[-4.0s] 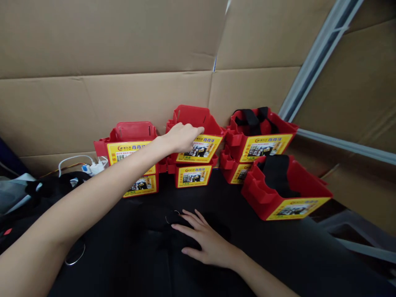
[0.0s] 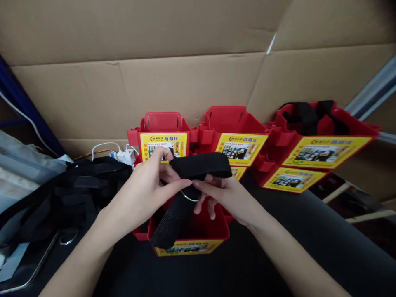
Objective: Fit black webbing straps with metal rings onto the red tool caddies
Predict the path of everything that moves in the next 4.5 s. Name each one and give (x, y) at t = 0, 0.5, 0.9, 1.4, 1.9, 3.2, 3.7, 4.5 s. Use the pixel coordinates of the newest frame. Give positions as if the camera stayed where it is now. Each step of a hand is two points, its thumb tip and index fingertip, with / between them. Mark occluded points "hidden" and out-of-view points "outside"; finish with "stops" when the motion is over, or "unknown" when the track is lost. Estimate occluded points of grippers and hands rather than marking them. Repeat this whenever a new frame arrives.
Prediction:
red tool caddy with yellow label: (189, 225) (189, 225) (189, 225) (189, 225) (189, 225) (189, 225) (189, 225) (180, 222)
black webbing strap with metal rings: (189, 181) (183, 184) (186, 183) (187, 180) (194, 176) (197, 170) (202, 166) (178, 176)
left hand: (193, 182)/(178, 162) (181, 183)/(183, 166) (183, 180)/(181, 158) (193, 194)/(187, 190) (197, 192)/(198, 172) (186, 177)/(189, 173) (133, 159)/(129, 162) (157, 175)/(161, 180)
right hand: (193, 181)/(191, 181) (206, 192)/(212, 203) (198, 188)/(191, 177) (201, 179)/(203, 173) (200, 187)/(190, 168) (209, 202)/(201, 163) (289, 130)/(290, 145) (167, 198)/(165, 183)

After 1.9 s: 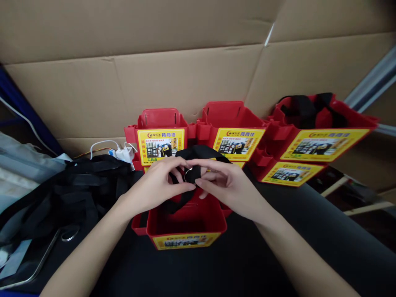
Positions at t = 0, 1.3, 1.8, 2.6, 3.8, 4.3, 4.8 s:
red tool caddy with yellow label: (186, 217) (186, 217) (186, 217) (177, 215) (192, 220) (195, 223) (182, 214)
black webbing strap with metal rings: (192, 172) (194, 165) (199, 162) (176, 172) (176, 200) (198, 221) (207, 207)
left hand: (194, 187)/(195, 167) (183, 172)/(185, 169) (130, 156)/(126, 158) (155, 171)/(159, 176) (167, 174)/(166, 179) (168, 172)/(166, 177) (161, 172)/(158, 176)
right hand: (196, 181)/(187, 163) (204, 196)/(197, 158) (284, 123)/(285, 138) (165, 194)/(163, 180) (163, 187)/(169, 196) (185, 213)/(204, 213) (180, 181)/(186, 193)

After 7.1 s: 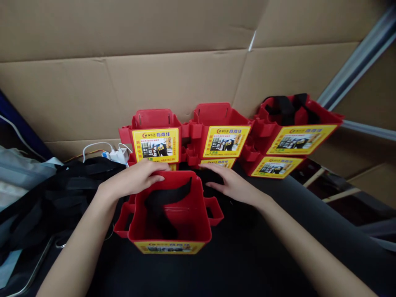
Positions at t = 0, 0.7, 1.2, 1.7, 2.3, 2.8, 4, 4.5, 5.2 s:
red tool caddy with yellow label: (171, 214) (169, 220) (171, 212) (173, 216) (161, 187) (156, 186) stops
red tool caddy with yellow label: (295, 126) (295, 126) (295, 126) (295, 126) (295, 126) (295, 126) hidden (246, 211) (233, 202)
black webbing strap with metal rings: (189, 190) (198, 200) (209, 183) (252, 209) (222, 204) (145, 267) (85, 199) hidden hidden
black webbing strap with metal rings: (288, 109) (288, 109) (288, 109) (288, 109) (288, 109) (288, 109) hidden (237, 189) (221, 178)
left hand: (164, 176)/(169, 178) (163, 178)/(169, 178) (162, 175)/(168, 174) (160, 239)/(168, 205) (149, 201)/(151, 194) (162, 288)/(149, 222) (71, 194)/(78, 170) (193, 245)/(209, 220) (185, 205)/(185, 186)
right hand: (209, 182)/(198, 168) (201, 176)/(194, 175) (215, 181)/(210, 180) (252, 236)/(236, 202) (228, 221)/(223, 216) (133, 294)/(130, 265) unknown

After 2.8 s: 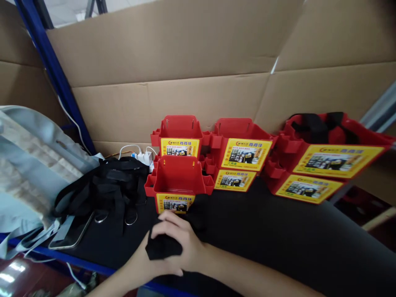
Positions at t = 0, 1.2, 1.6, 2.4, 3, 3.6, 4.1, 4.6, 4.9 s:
red tool caddy with yellow label: (331, 148) hidden (262, 221) (250, 212) (255, 215) (253, 206) stops
black webbing strap with metal rings: (166, 245) (122, 186) hidden hidden hidden hidden hidden hidden hidden
black webbing strap with metal rings: (322, 127) hidden (254, 198) (239, 188) (249, 170) (237, 165) (228, 164) (239, 166) (241, 167)
left hand: (176, 272)/(169, 214) (112, 181)/(119, 164) (208, 234)/(223, 217) (202, 206)/(203, 190) (235, 204)/(230, 180) (225, 153)/(227, 162) (225, 167)/(218, 160) (217, 161)/(221, 156) (226, 165)/(231, 162)

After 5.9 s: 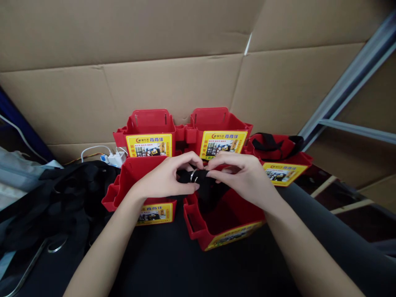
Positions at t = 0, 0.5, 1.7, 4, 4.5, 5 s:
red tool caddy with yellow label: (223, 216) (223, 216) (223, 216) (226, 212) (225, 215) (233, 218)
black webbing strap with metal rings: (203, 180) (220, 144) (186, 176) hidden (221, 213) (240, 204)
left hand: (196, 185)/(202, 173) (190, 158)/(176, 162) (166, 155)/(170, 144) (220, 247)/(216, 242) (221, 247)/(212, 246) (219, 245)/(216, 245)
right hand: (208, 171)/(210, 171) (275, 128)/(288, 125) (256, 173)/(250, 165) unknown

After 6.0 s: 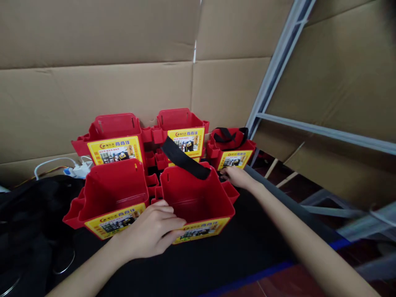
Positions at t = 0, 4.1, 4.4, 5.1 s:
red tool caddy with yellow label: (195, 202) (188, 177) stops
red tool caddy with yellow label: (231, 150) (156, 236) (153, 239) (147, 251)
black webbing strap with metal rings: (230, 136) (141, 213) (147, 211) (162, 167)
left hand: (184, 227)/(186, 226) (124, 238)/(132, 217) (125, 236)/(133, 221) (153, 164)/(154, 183)
right hand: (221, 175)/(219, 177) (167, 234)/(140, 229) (160, 234)/(154, 241) (166, 149)/(157, 121)

